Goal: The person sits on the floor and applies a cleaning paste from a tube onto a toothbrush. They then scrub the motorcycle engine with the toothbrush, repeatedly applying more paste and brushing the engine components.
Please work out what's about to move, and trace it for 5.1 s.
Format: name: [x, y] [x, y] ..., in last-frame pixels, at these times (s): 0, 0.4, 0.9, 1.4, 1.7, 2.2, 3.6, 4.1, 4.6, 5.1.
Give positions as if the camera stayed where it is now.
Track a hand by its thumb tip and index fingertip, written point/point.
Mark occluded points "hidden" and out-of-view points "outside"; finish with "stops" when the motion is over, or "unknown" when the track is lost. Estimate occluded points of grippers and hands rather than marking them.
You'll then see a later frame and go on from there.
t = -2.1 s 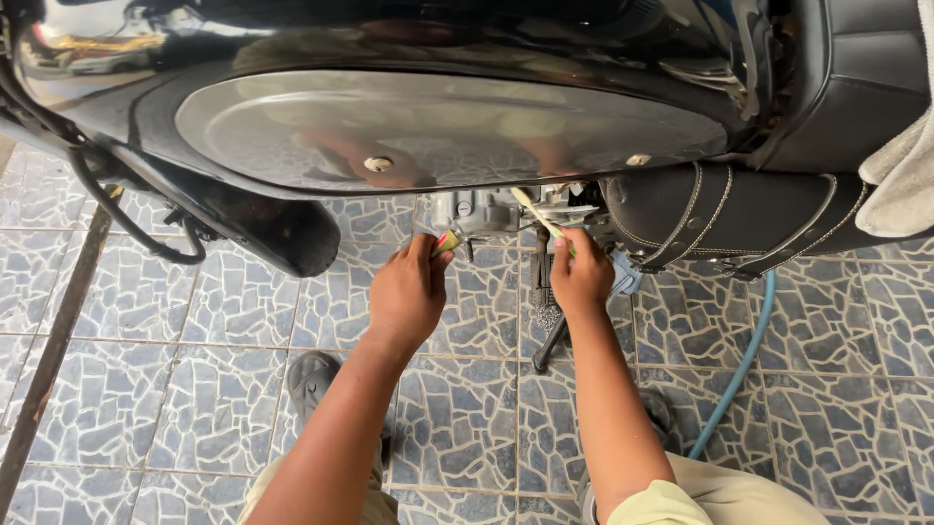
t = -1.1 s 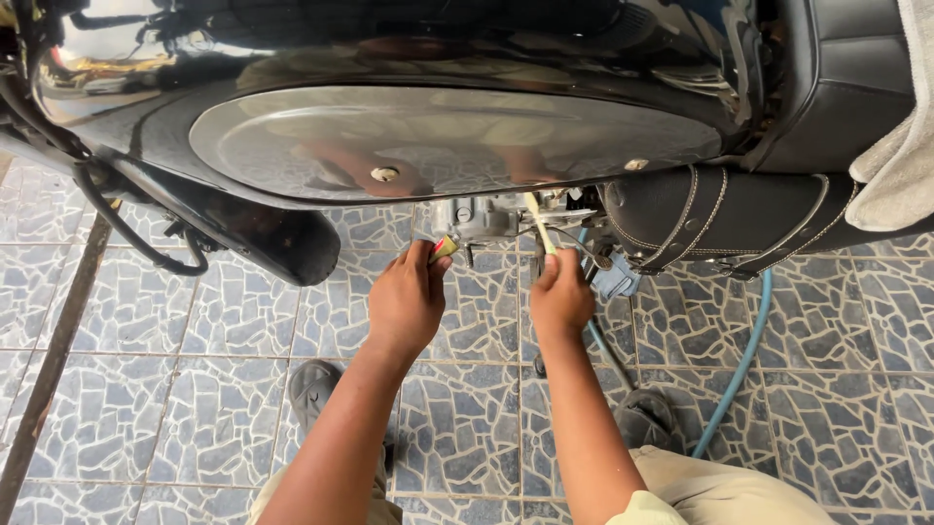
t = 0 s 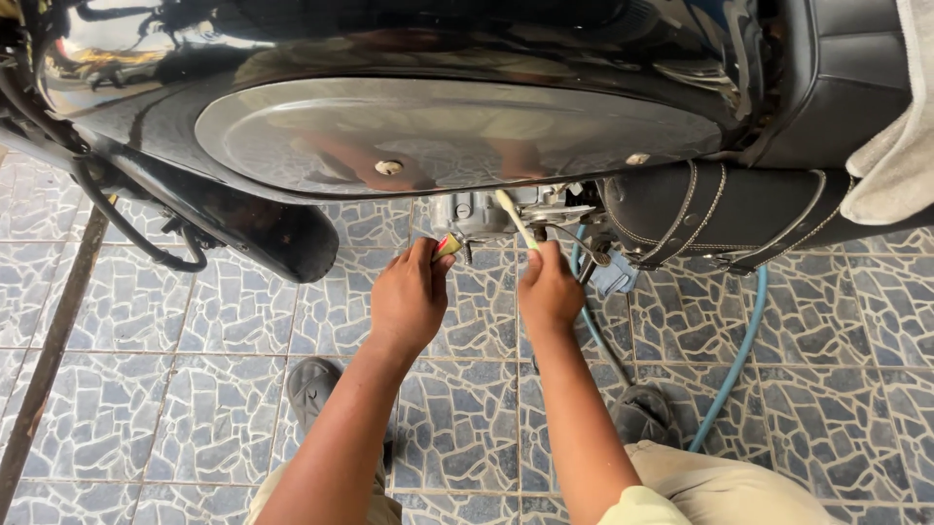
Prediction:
yellow and red paste tube: [447, 246] [446, 248] [446, 249] [445, 247] [439, 249] [417, 243] [473, 276] [577, 339] [592, 335] [586, 318]
green and white toothbrush: [524, 232] [524, 235] [538, 244] [523, 253] [521, 254] [493, 261] [679, 252] [683, 303] [682, 313] [682, 303]
left hand: [451, 260]/[434, 260] [452, 260]/[435, 261] [450, 261]/[434, 260] [450, 261]/[433, 261] [445, 259]/[428, 259] [425, 254]/[411, 259] [484, 294]/[474, 279] [589, 363]/[573, 346] [603, 357]/[581, 338] [597, 347]/[573, 328]
right hand: [536, 254]/[540, 257] [537, 256]/[541, 257] [538, 265]/[540, 262] [531, 271]/[531, 272] [521, 277]/[517, 278] [497, 284]/[496, 283] [688, 297]/[665, 281] [726, 352]/[675, 340] [726, 358]/[674, 347] [724, 349]/[676, 340]

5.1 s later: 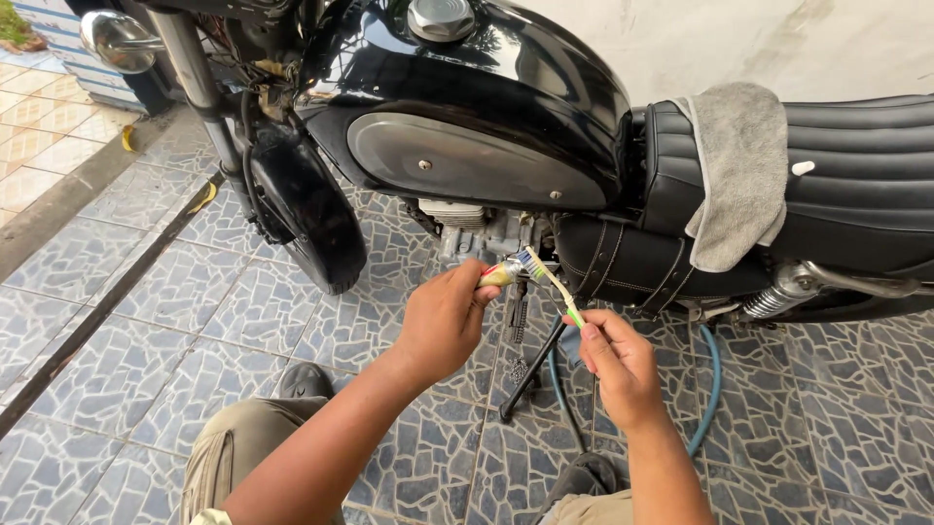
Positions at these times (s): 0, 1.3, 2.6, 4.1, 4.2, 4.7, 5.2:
yellow and red paste tube: [496, 274] [478, 273] [398, 263] [400, 252] stops
green and white toothbrush: [566, 296] [555, 314] [469, 274] [449, 244] [442, 267] [444, 245] [468, 274]
left hand: [498, 289]/[490, 282] [477, 286]/[460, 279] [398, 267]/[392, 271] [400, 262]/[394, 266] stops
right hand: [587, 328]/[562, 323] [579, 327]/[558, 335] [486, 287]/[475, 275] [467, 265]/[462, 264] [466, 269]/[461, 269] [460, 263]/[455, 265] [485, 289]/[476, 274]

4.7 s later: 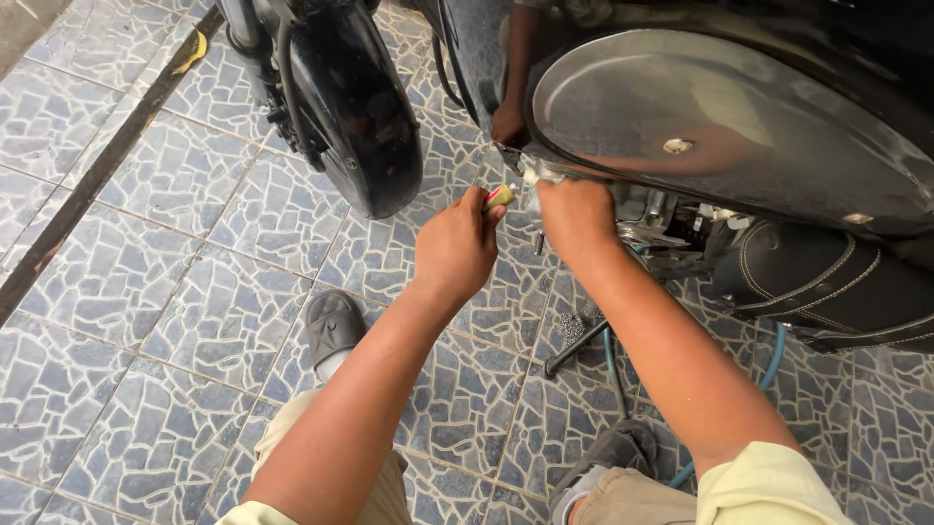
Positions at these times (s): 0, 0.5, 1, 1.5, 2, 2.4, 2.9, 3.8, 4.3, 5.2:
yellow and red paste tube: [499, 195] [501, 193] [503, 193] [489, 192] [495, 189] [488, 187] [478, 185] [487, 194] [495, 191] [527, 209]
green and white toothbrush: [539, 178] [566, 222] [556, 205] [547, 247] [524, 228] [520, 213] [521, 242] [562, 255] [614, 256] [577, 243]
left hand: [503, 208]/[488, 208] [501, 206]/[487, 208] [501, 209]/[486, 212] [494, 204]/[480, 206] [496, 202]/[482, 204] [489, 201]/[476, 202] [483, 195]/[469, 200] [492, 203]/[476, 206] [500, 204]/[486, 203] [525, 221]/[511, 216]
right hand: [557, 206]/[548, 207] [586, 245]/[578, 225] [556, 253]/[558, 228] [551, 275]/[551, 256] [525, 259]/[523, 238] [507, 251]/[499, 239] [514, 268]/[518, 257] [575, 267]/[576, 266] [610, 270]/[618, 264] [592, 273]/[568, 272]

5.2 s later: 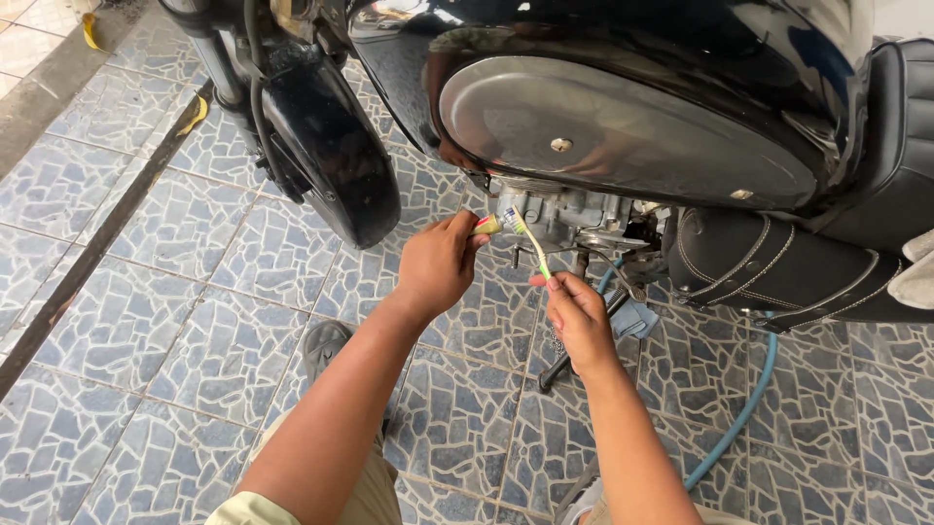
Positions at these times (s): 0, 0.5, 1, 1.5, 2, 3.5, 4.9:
yellow and red paste tube: [487, 225] [484, 226] [466, 214] stops
green and white toothbrush: [539, 254] [539, 257] [555, 241] [535, 235] [531, 230] [528, 232] [526, 256]
left hand: [486, 236]/[474, 232] [483, 234]/[469, 232] [465, 225]/[450, 224] stops
right hand: [553, 280]/[533, 281] [554, 279]/[532, 283] [569, 261]/[557, 239] [556, 265]/[540, 241] [556, 261]/[541, 239] [551, 265]/[535, 238] [554, 274]/[533, 258]

